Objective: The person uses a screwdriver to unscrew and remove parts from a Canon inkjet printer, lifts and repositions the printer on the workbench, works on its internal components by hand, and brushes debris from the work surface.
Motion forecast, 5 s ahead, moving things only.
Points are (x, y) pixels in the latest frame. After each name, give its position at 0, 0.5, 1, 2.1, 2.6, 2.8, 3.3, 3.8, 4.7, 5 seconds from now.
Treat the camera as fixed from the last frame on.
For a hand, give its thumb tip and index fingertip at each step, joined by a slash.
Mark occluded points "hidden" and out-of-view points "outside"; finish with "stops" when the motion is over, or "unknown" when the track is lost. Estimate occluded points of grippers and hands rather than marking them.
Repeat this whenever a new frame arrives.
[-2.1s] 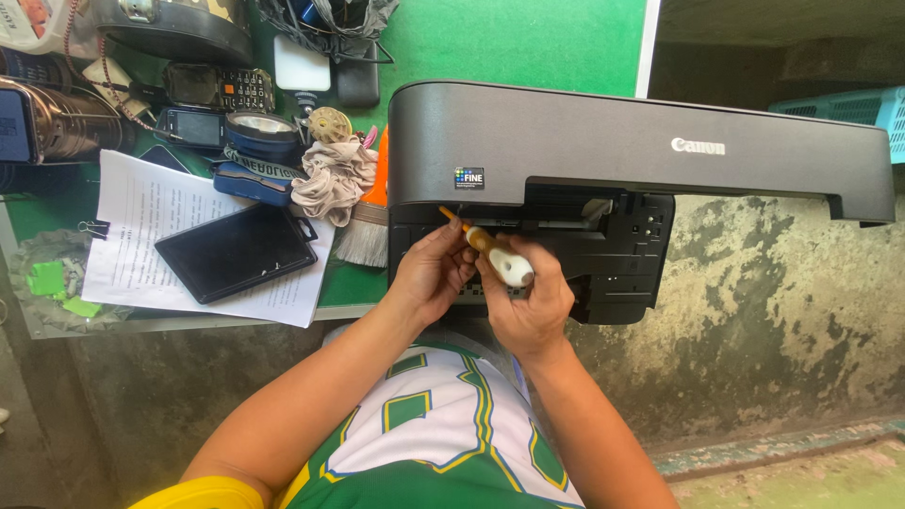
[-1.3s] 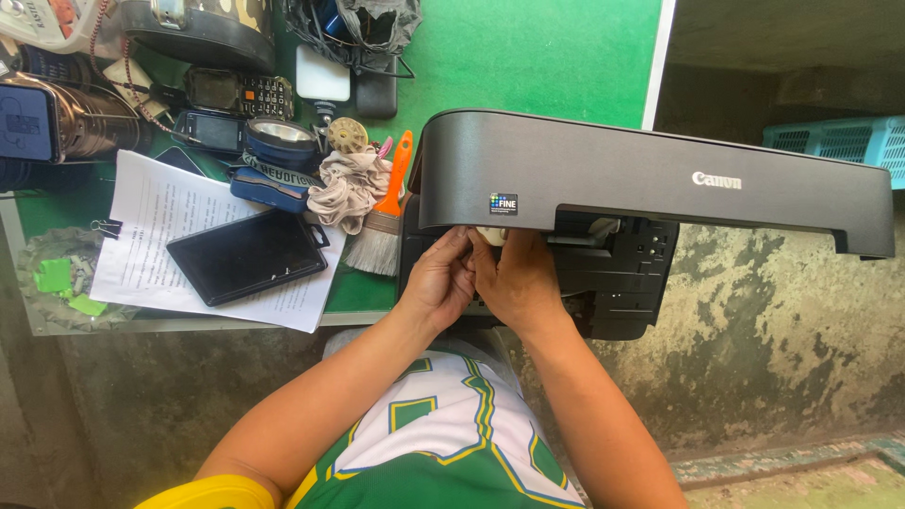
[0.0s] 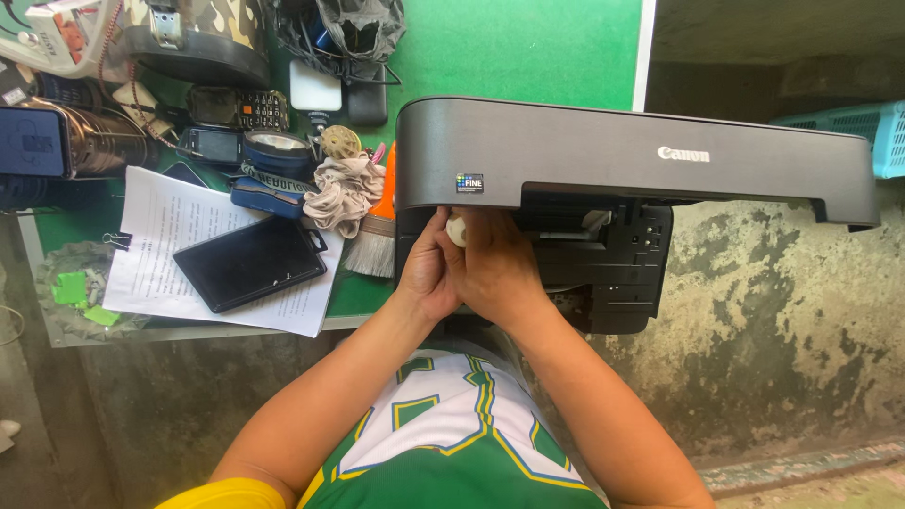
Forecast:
orange and white screwdriver: (457, 229) (460, 216) (449, 219) (453, 220) (452, 225) (464, 206) (454, 221) (452, 219) (459, 224) (460, 221)
right hand: (444, 237)/(460, 212) (447, 224)/(462, 203) (435, 233)/(454, 200) (446, 241)/(448, 204) (447, 237)/(443, 212) (448, 241)/(449, 210) (451, 235)/(444, 202) (456, 237)/(444, 202) (453, 236)/(446, 199) (455, 236)/(446, 194)

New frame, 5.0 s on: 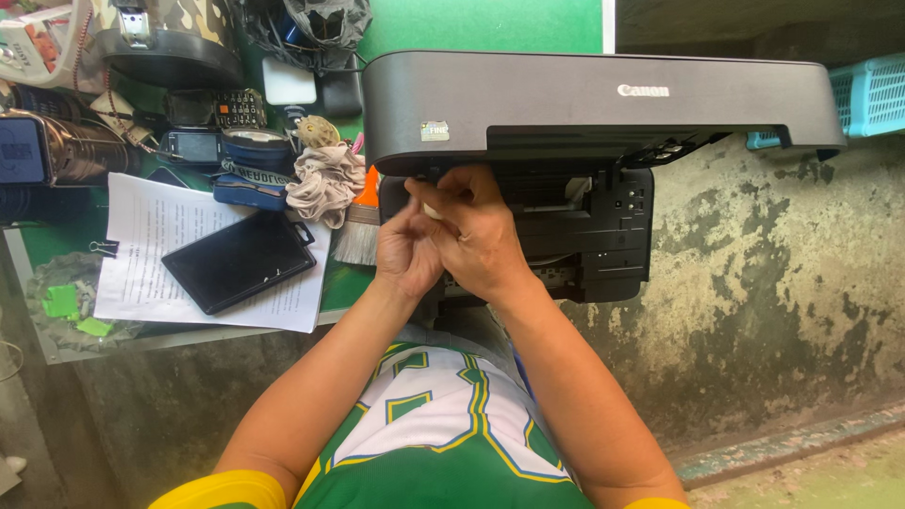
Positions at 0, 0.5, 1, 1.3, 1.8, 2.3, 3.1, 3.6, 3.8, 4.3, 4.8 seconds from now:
orange and white screwdriver: (431, 211) (439, 201) (435, 206) (440, 207) (461, 195) (497, 211) (466, 250) (303, 252) (289, 251) (327, 248) (586, 266)
small metal screw: hidden hidden hidden hidden (419, 182) (421, 198) (382, 252) (242, 264) (248, 249) hidden hidden
left hand: (416, 197)/(441, 180) (415, 184)/(441, 175) (416, 190)/(441, 175) (423, 182)/(444, 172) (427, 210)/(444, 206) (416, 215)/(426, 200) (377, 247)/(388, 234) (262, 263)/(268, 256) (244, 260)/(255, 250) (273, 271)/(290, 255) (549, 252)/(558, 250)
right hand: (426, 224)/(410, 183) (431, 215)/(426, 171) (428, 222)/(416, 183) (436, 221)/(423, 180) (477, 212)/(477, 181) (532, 232)/(552, 199) (520, 252)/(537, 220) (350, 244)/(358, 220) (336, 243)/(344, 220) (382, 242)/(390, 222) (637, 284)/(647, 262)

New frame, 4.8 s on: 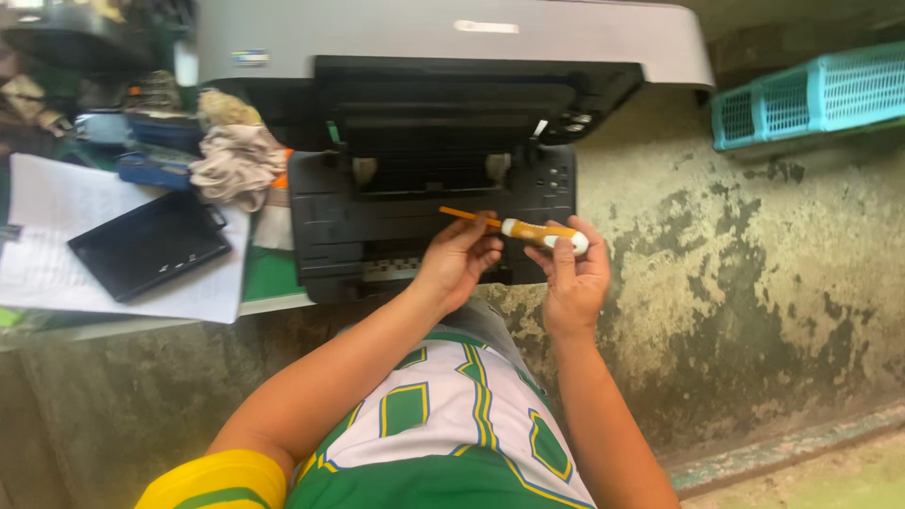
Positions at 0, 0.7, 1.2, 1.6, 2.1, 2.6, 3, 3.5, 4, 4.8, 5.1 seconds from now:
orange and white screwdriver: (512, 228) (602, 161) (600, 149) (591, 151) (583, 141) (582, 139) (577, 140) stops
left hand: (476, 217)/(488, 217) (573, 162)/(582, 155) (574, 164)/(585, 159) (578, 171)/(580, 161) (573, 165)/(581, 157) (571, 161)/(585, 157) (550, 154)/(573, 149) (540, 163)/(555, 156) (545, 157)/(554, 153) (540, 151)/(558, 142) (541, 151)/(561, 146)
right hand: (559, 240)/(569, 218) (620, 168)/(658, 133) (608, 155)/(647, 110) (605, 152)/(619, 113) (604, 144)/(609, 115) (598, 139)/(610, 122) (592, 143)/(604, 130) (604, 140)/(597, 118) (585, 144)/(588, 120) (588, 144)/(591, 108) (587, 153)/(587, 118)

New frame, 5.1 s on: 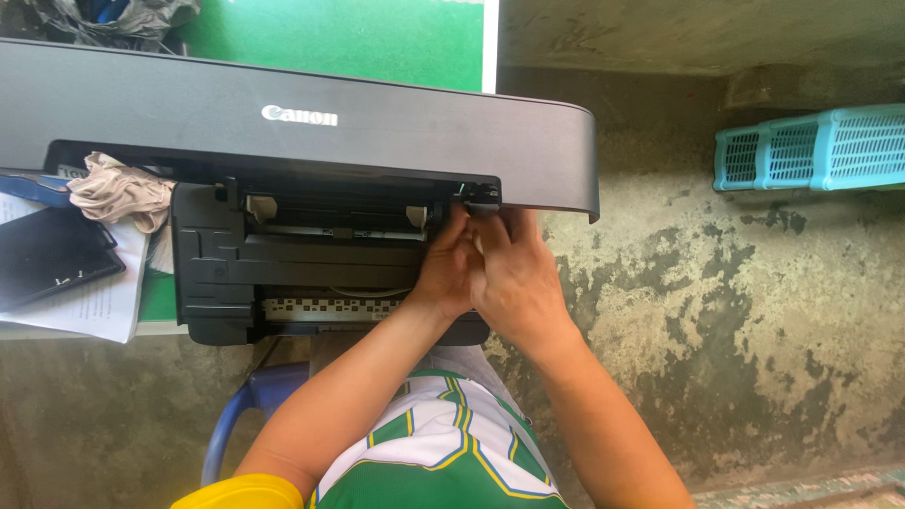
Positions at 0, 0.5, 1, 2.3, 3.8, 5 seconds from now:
orange and white screwdriver: (475, 221) (473, 229) (481, 225) (484, 231) (490, 219) (521, 234)
left hand: (457, 216)/(479, 212) (455, 208)/(473, 204) (458, 208)/(471, 206) (460, 201)/(476, 196) (466, 203)/(479, 196) (401, 234)/(415, 209)
right hand: (473, 250)/(474, 211) (467, 251)/(479, 206) (478, 237)/(473, 206) (483, 246)/(467, 208) (478, 238)/(485, 195) (581, 251)/(602, 225)

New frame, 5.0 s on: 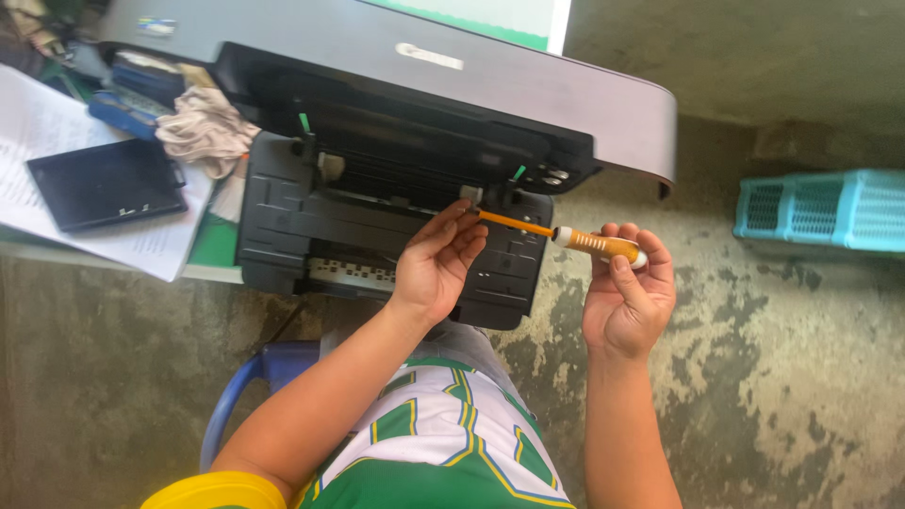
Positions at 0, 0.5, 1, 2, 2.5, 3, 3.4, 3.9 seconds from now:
orange and white screwdriver: (563, 236) (358, 246) (165, 230) (376, 300) (420, 352) (409, 354) (419, 343) (424, 316)
black Canon inkjet printer: (403, 156) (403, 156) (403, 156) (402, 155) (406, 194) (402, 216) (406, 216) (400, 232)
small metal screw: (472, 209) (278, 232) (164, 180) hidden hidden hidden hidden hidden
left hand: (448, 222)/(463, 202) (264, 234)/(276, 221) (151, 186)/(164, 182) outside (167, 233)/(160, 190) (213, 287)/(170, 235) (289, 67)/(261, 18) (271, 209)/(286, 185)
right hand: (620, 258)/(642, 236) (415, 253)/(422, 223) (227, 251)/(235, 250) (360, 313)/(365, 314) (393, 344)/(386, 320) (385, 347)/(379, 340) (395, 341)/(388, 332) (409, 316)/(400, 300)

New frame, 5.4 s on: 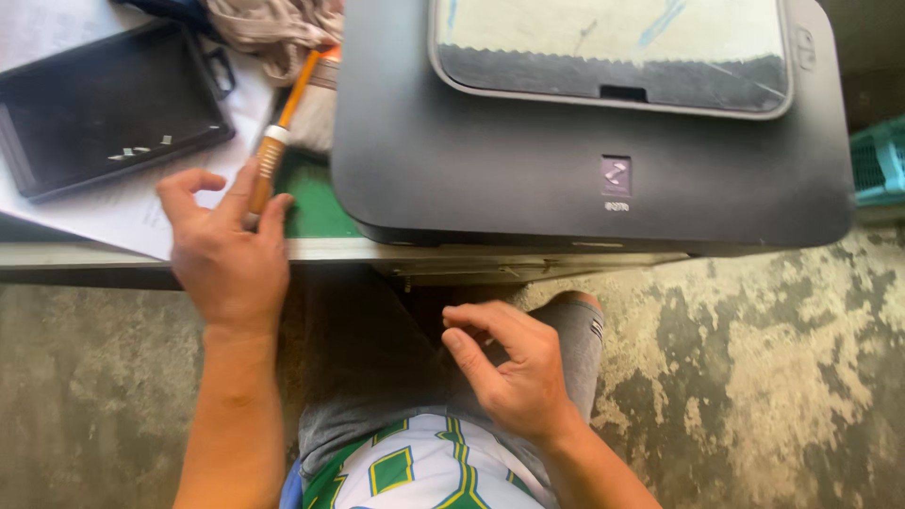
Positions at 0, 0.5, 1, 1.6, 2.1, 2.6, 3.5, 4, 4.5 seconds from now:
black Canon inkjet printer: (594, 106) (594, 106) (594, 106) (606, 128) (617, 132) (633, 141) (631, 135) (635, 128) (636, 105)
left hand: (288, 204)/(247, 156) (327, 231)/(266, 180) (429, 263)/(423, 249) (411, 244)/(419, 249) (412, 248)/(339, 186) (434, 244)/(357, 175) (439, 227)/(370, 161) (444, 222)/(371, 160) (435, 202)/(372, 141)
right hand: (450, 335)/(452, 312) (504, 311)/(500, 294) (531, 255)/(505, 241) (515, 246)/(491, 235) (503, 250)/(493, 235) (514, 243)/(502, 238) (507, 234)/(502, 225) (522, 220)/(505, 222) (525, 222)/(513, 220)

